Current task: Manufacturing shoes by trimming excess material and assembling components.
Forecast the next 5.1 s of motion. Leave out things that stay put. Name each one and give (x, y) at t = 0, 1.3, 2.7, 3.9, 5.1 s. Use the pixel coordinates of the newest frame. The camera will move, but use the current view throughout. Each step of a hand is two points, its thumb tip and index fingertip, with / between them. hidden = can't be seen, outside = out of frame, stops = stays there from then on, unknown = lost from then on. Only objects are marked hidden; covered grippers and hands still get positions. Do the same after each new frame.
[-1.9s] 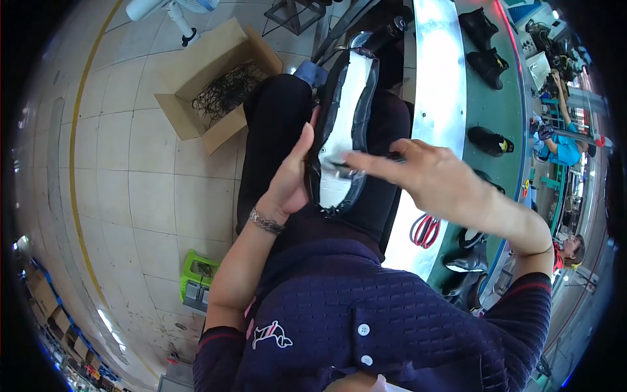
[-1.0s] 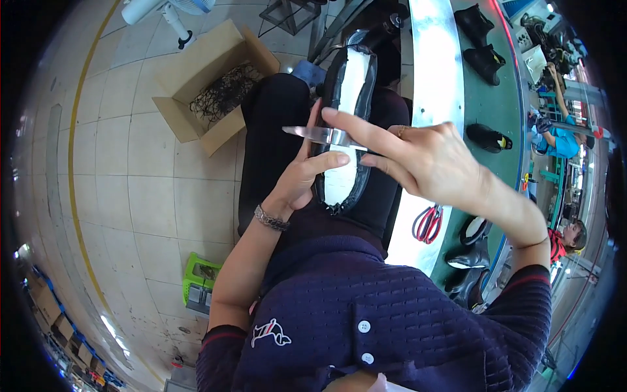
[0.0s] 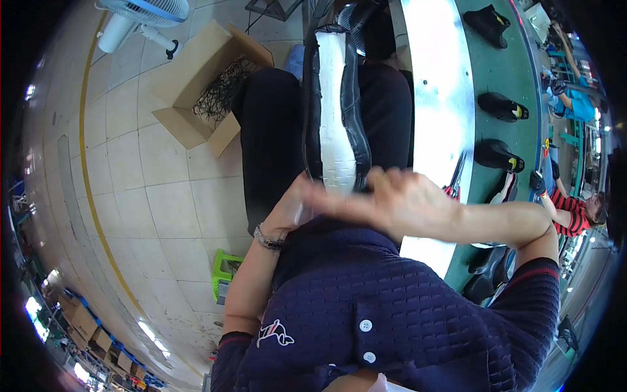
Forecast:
black ankle boot with white insole: (335, 113) (503, 146) (511, 172) stops
black ankle boot with white insole: (499, 156) (499, 156) (529, 222) (336, 125) (284, 104)
green-handled lasting pliers: (328, 206) (441, 134) stops
left hand: (347, 208)/(345, 175) (452, 216)/(458, 167) (457, 213)/(500, 151) (323, 192)/(303, 98) (266, 152)/(229, 58)
right hand: (369, 195)/(314, 194) (505, 164)/(504, 154) (574, 217)/(567, 215) (484, 147)/(472, 130) (330, 184)/(329, 70)

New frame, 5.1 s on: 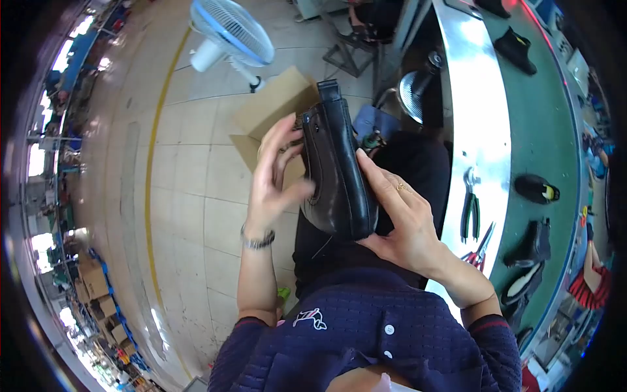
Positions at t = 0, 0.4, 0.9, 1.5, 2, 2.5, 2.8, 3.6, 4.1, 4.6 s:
black ankle boot with white insole: (335, 169) (318, 190) (324, 176) (324, 175) (344, 175) (353, 174) (368, 177) (380, 176) stops
green-handled lasting pliers: (470, 201) (470, 201) (470, 201) (470, 201) (473, 198) (450, 193) (416, 168) (409, 148) (417, 143) (398, 101)
short black cord: hidden hidden hidden (303, 159) (344, 139) (370, 135) (379, 146) (375, 151) (378, 154) (374, 149)
left hand: (315, 202)/(300, 126) (330, 239)/(296, 188) (335, 228)/(295, 157) (288, 140)/(318, 139) (343, 123)/(349, 133) (371, 127)/(369, 139) (377, 132)/(357, 114) (371, 122)/(375, 108) (377, 115)/(379, 109) (372, 119)/(374, 108)
right hand: (358, 233)/(362, 155) (336, 222)/(298, 176) (331, 199)/(308, 161) (470, 281)/(470, 269) (464, 208)/(480, 195) (442, 197)/(446, 181) (420, 183)/(416, 151) (411, 167)/(410, 132) (422, 165)/(415, 132) (407, 132)/(398, 82)

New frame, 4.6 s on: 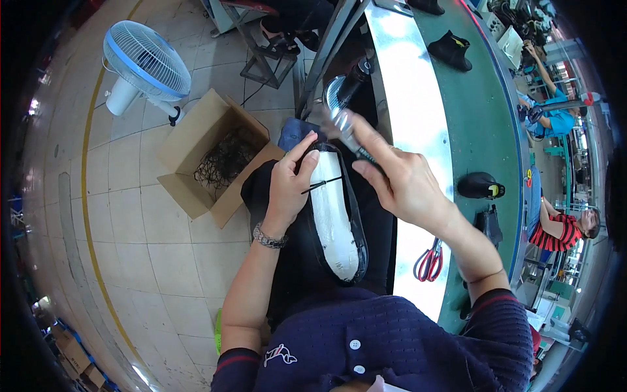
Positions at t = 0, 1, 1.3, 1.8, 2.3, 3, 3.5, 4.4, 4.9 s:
black ankle boot with white insole: (335, 213) (316, 216) (328, 218) (331, 219) (335, 218) (369, 195) (372, 150) (378, 159) (378, 153)
green-handled lasting pliers: (355, 145) (422, 201) (422, 201) (422, 201) (422, 201) (421, 192) (428, 202) (415, 174) (418, 155)
red-handled scissors: (431, 257) (430, 256) (431, 248) (369, 249) (385, 246) (449, 228) stops
short black cord: (322, 183) (292, 175) (315, 181) (330, 181) (210, 146) hidden hidden hidden hidden
left hand: (318, 153)/(317, 138) (293, 138)/(301, 132) (315, 188)/(304, 162) (317, 181)/(315, 178) (213, 148)/(206, 140) (386, 201)/(389, 175) (377, 141)/(377, 121) (372, 182)/(385, 139) (369, 176)/(381, 144)
right hand: (361, 168)/(350, 118) (420, 268)/(430, 264) (426, 269)/(410, 249) (360, 249)/(354, 271) (375, 248)/(362, 257) (405, 204)/(426, 195) (419, 206)/(418, 189) (405, 192)/(409, 158) (410, 164)/(414, 130)

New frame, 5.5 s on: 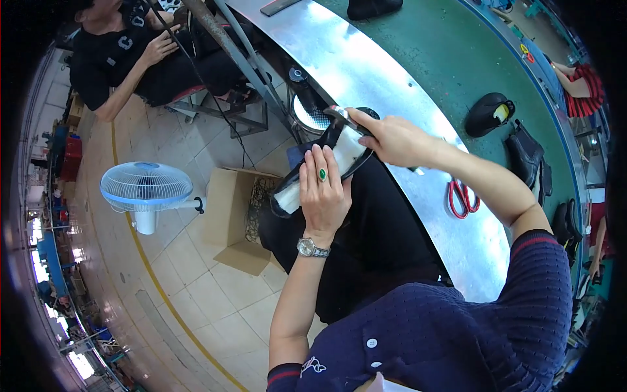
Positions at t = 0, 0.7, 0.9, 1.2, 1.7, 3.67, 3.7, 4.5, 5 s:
black ankle boot with white insole: (328, 160) (324, 162) (329, 161) (325, 159) (323, 163) (307, 240) (307, 241) (319, 235) (317, 244)
green-handled lasting pliers: (361, 130) (335, 139) (337, 145) (335, 164) (312, 157) (309, 264) (307, 266) (338, 269) (293, 207)
left hand: (344, 176)/(326, 148) (346, 173)/(327, 152) (334, 187)/(308, 153) (330, 188)/(309, 163) (315, 202)/(289, 171) (286, 270)/(302, 276) (287, 270)/(302, 276) (292, 247)/(305, 227) (299, 244)/(289, 219)
right hand: (360, 134)/(347, 102) (355, 159)/(330, 119) (358, 164)/(332, 131) (353, 172)/(323, 133) (331, 179)/(307, 138) (328, 276)/(304, 248) (326, 277)/(302, 249) (362, 269)/(320, 259) (299, 217)/(259, 211)

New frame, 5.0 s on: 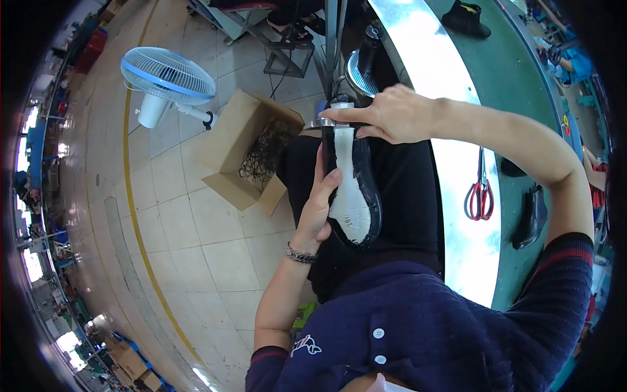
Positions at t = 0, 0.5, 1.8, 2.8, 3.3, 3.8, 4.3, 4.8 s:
green-handled lasting pliers: (348, 123) (343, 156) (378, 215) (375, 202) (334, 233) (338, 252) (346, 202) (425, 146)
left hand: (334, 168)/(322, 146) (336, 176)/(323, 152) (333, 196)/(355, 180) (315, 208)/(352, 191) (353, 227)/(347, 201) (366, 238)/(341, 199) (369, 238)/(347, 199) (351, 166)/(341, 149)
right hand: (354, 134)/(315, 111) (357, 161)/(321, 137) (411, 203)/(358, 211) (397, 199)/(346, 221) (372, 221)/(312, 217) (369, 241)/(321, 235) (378, 209)/(329, 181) (417, 166)/(422, 125)

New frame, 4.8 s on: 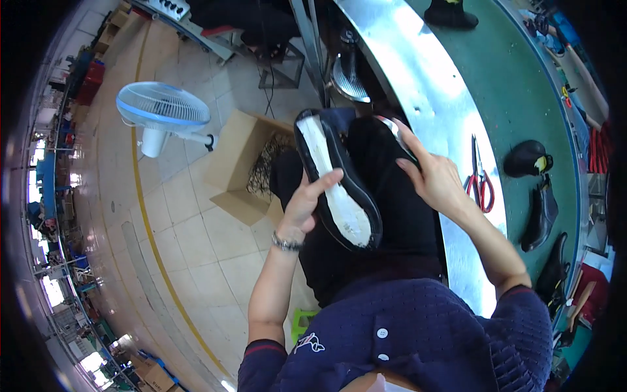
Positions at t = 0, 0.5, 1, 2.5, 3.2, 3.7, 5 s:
black ankle boot with white insole: (338, 181) (340, 160) (360, 187) (522, 127) stops
black ankle boot on yellow last: (527, 159) (527, 159) (527, 159) (533, 165) (505, 189) (362, 173) (355, 179)
green-handled lasting pliers: (404, 145) (449, 141) stops
left hand: (333, 174)/(327, 157) (364, 217)/(309, 149) (318, 201)/(276, 133) (384, 170)/(385, 152) (445, 231)/(463, 156) (368, 215)/(339, 156) (345, 165)/(339, 139)
right hand: (400, 166)/(398, 123) (424, 171)/(421, 141) (407, 247)/(399, 212) (528, 171)/(534, 178) (537, 144)/(534, 147) (413, 130)/(396, 128) (366, 236)/(371, 172)

